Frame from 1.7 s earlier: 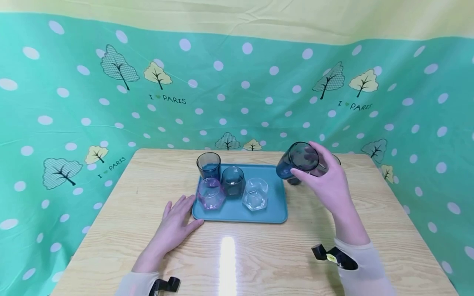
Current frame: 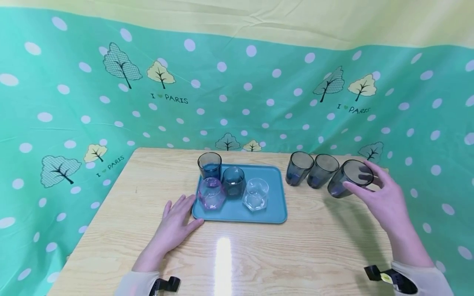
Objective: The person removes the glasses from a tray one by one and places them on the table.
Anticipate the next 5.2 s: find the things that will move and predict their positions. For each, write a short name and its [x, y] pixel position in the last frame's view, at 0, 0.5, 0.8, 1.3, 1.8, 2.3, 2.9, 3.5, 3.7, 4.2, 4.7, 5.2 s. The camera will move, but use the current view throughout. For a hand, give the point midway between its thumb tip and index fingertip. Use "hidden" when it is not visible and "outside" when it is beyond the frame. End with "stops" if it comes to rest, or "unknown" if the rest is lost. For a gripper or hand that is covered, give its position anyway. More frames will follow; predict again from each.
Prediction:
right hand: [355, 170] [363, 170] [363, 169] [360, 168] [357, 166] [354, 163] [352, 163] [353, 163] [352, 163] [354, 162] [356, 153] [333, 144]

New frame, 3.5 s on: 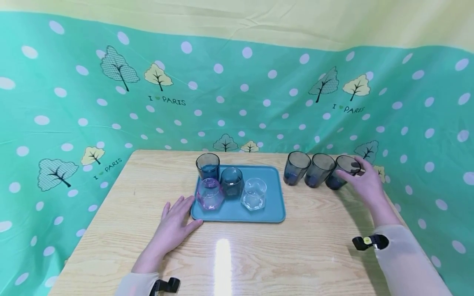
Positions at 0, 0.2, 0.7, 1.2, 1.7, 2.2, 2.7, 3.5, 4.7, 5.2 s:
right hand: [348, 161] [348, 162] [350, 161] [351, 152] [328, 143] [288, 148] [253, 154] [218, 159] [204, 164] [204, 164]

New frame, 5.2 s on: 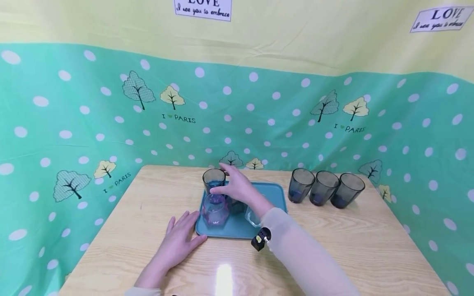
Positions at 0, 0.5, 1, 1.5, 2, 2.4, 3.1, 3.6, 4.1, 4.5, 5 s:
tall smoky blue glass: [215, 183] [215, 183] [215, 183] [215, 182] [221, 163] [232, 158] [257, 162] [273, 166] [288, 173] [302, 177] [324, 180]
right hand: [211, 177] [209, 177] [209, 178] [209, 175] [217, 155] [229, 148] [255, 151] [274, 156] [288, 163] [303, 168] [327, 169]

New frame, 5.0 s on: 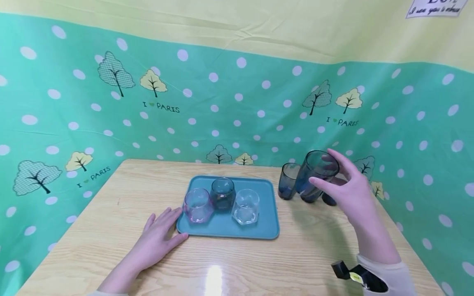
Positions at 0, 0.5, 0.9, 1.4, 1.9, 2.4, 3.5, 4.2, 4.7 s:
tall smoky blue glass: [316, 174] [345, 169] [359, 170] [375, 170] [382, 173] [388, 173] [376, 184] [370, 189] [369, 189]
right hand: [319, 161] [350, 158] [365, 157] [380, 158] [387, 160] [393, 162] [385, 172] [375, 177] [374, 178]

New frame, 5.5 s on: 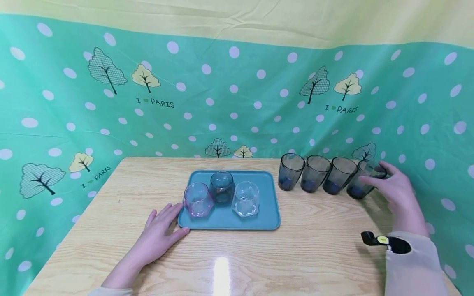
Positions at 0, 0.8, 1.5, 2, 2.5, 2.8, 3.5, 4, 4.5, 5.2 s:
right hand: [373, 167] [373, 167] [380, 155] [376, 144] [345, 141] [328, 143] [282, 150] [253, 169] [245, 181] [244, 190]

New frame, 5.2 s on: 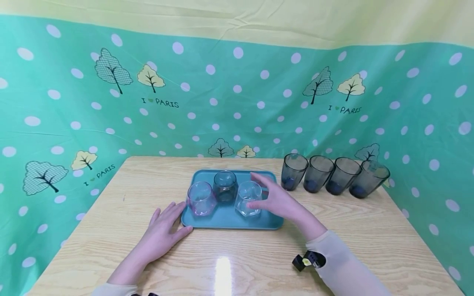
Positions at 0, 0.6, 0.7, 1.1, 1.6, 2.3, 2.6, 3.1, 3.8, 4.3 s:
short clear faceted glass: [249, 199] [249, 199] [249, 199] [249, 199] [251, 198] [270, 190] [280, 191] [291, 192] [295, 194] [296, 196]
right hand: [247, 189] [245, 193] [245, 194] [244, 195] [246, 194] [267, 186] [277, 187] [289, 188] [294, 189] [294, 192]

